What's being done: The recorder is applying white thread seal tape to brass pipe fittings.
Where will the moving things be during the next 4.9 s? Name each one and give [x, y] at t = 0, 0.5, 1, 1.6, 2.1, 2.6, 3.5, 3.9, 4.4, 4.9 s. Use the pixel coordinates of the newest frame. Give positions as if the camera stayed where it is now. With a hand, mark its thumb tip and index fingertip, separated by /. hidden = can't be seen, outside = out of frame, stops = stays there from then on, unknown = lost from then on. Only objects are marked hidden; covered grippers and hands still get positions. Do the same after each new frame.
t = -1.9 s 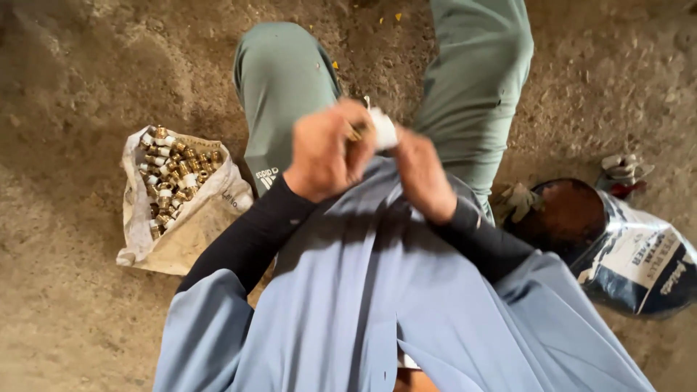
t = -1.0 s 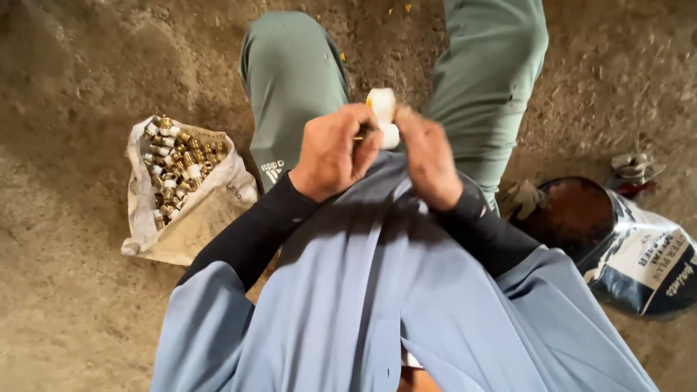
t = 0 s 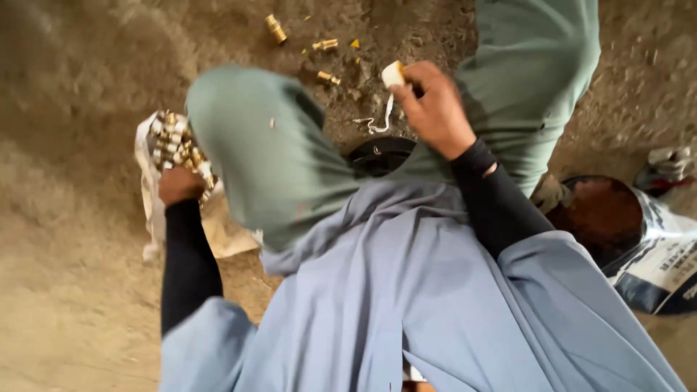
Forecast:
white thread seal tape roll: [394, 75] [397, 89] [405, 75] [479, 94] [436, 127] [455, 157] [400, 132] [416, 67] [394, 72] [395, 63]
brass pipe fitting: [276, 28] [249, 39] [223, 50] [401, 133] [444, 177] [404, 157] [401, 181] [289, 113] hidden hidden
left hand: [203, 162]/[191, 162] [290, 36]/[278, 28] [234, 63]/[236, 38] [413, 167]/[412, 139] [443, 192]/[430, 167] [418, 185]/[401, 159] [397, 189]/[405, 177] [293, 139]/[283, 119] [260, 107]/[248, 100] [301, 47]/[303, 37]
right hand: [395, 88]/[401, 77] [403, 97]/[404, 86] [420, 65]/[401, 72] [498, 102]/[478, 80] [455, 158]/[451, 125] [490, 149]/[447, 131] [407, 145]/[402, 136] [419, 79]/[421, 75] [396, 84]/[400, 74] [395, 73]/[397, 67]

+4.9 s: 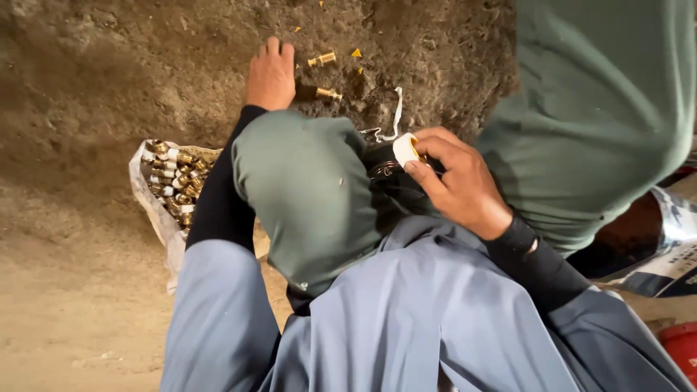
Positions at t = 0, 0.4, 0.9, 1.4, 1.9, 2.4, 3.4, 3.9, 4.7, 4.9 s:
white thread seal tape roll: [407, 150] [399, 148] [418, 175] [473, 356] [435, 304] [446, 352] [430, 254] [419, 151] [405, 129] [397, 138]
brass pipe fitting: [321, 59] [314, 60] [268, 241] [428, 317] [430, 348] [415, 331] [436, 339] [329, 253] [226, 171] [208, 156]
brass pipe fitting: [329, 95] [329, 95] [329, 95] [329, 95] [329, 95] [329, 95] [329, 95] [329, 95] [333, 147] [335, 165]
left hand: [288, 63]/[290, 50] [312, 74]/[307, 51] [254, 249]/[264, 216] [439, 318]/[433, 295] [423, 328]/[406, 327] [418, 309]/[404, 309] [425, 306]/[439, 316] [184, 189]/[172, 178] [241, 121]/[236, 103] [224, 119]/[215, 99]
right hand: [408, 164]/[410, 153] [403, 165]/[406, 151] [415, 202]/[405, 181] [486, 368]/[462, 348] [456, 322]/[432, 314] [453, 369]/[431, 340] [434, 259]/[437, 263] [416, 161]/[427, 151] [405, 143]/[410, 133] [400, 149]/[404, 143]

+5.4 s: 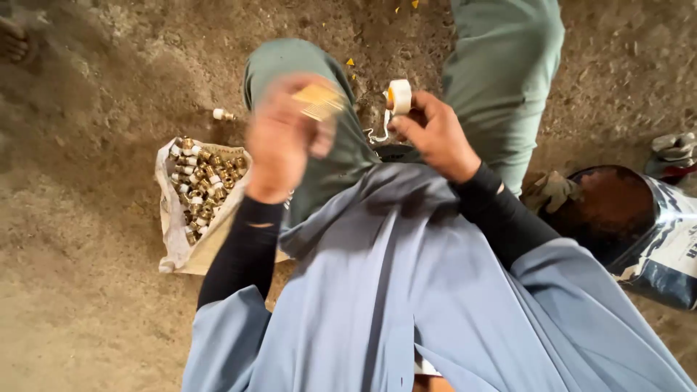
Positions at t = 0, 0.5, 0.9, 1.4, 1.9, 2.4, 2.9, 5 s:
white thread seal tape roll: [399, 97] [439, 137] [419, 136] [417, 134] [453, 124] [409, 156] [419, 158] hidden
brass pipe fitting: [318, 101] [386, 138] [387, 127] [385, 144] [392, 157] [381, 155] [381, 159] hidden
left hand: [302, 103]/[321, 89] [405, 152]/[396, 122] [397, 142]/[402, 118] [377, 142]/[396, 116] [409, 172]/[406, 139] [400, 158]/[392, 142] [390, 163]/[380, 151] [246, 215]/[240, 224]
right hand: [397, 116]/[390, 106] [437, 160]/[425, 154] [419, 159]/[411, 149] [419, 156]/[419, 145] [463, 132]/[434, 122] [422, 164]/[404, 166] [430, 166]/[409, 158] unknown

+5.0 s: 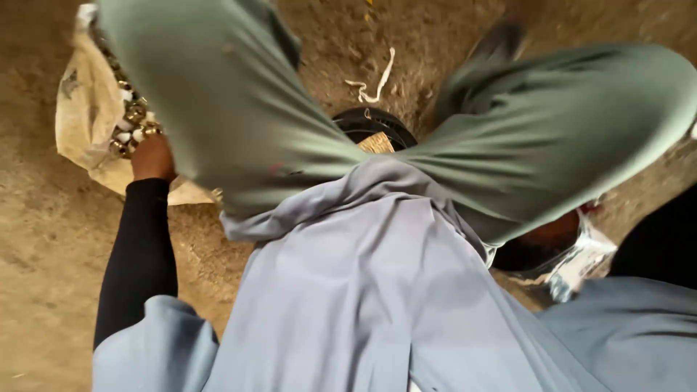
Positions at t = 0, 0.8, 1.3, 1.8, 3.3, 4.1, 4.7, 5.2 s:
white thread seal tape roll: hidden hidden [507, 275] [419, 391] outside [317, 342] [308, 324] [309, 367]
left hand: [188, 140]/[177, 149] [156, 59]/[134, 37] [163, 186]/[144, 192] unknown

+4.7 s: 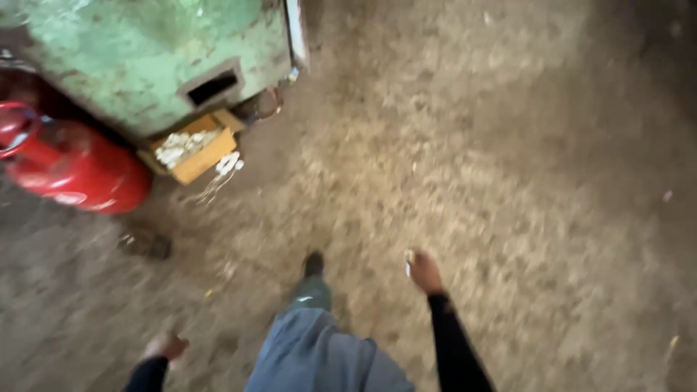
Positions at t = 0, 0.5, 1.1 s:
white thread seal tape roll: [409, 262] [445, 169] [481, 74]
left hand: [194, 339]/[183, 344] [306, 141]/[301, 138] outside
right hand: [407, 271]/[408, 261] [447, 264]/[447, 251] [476, 77]/[483, 72]

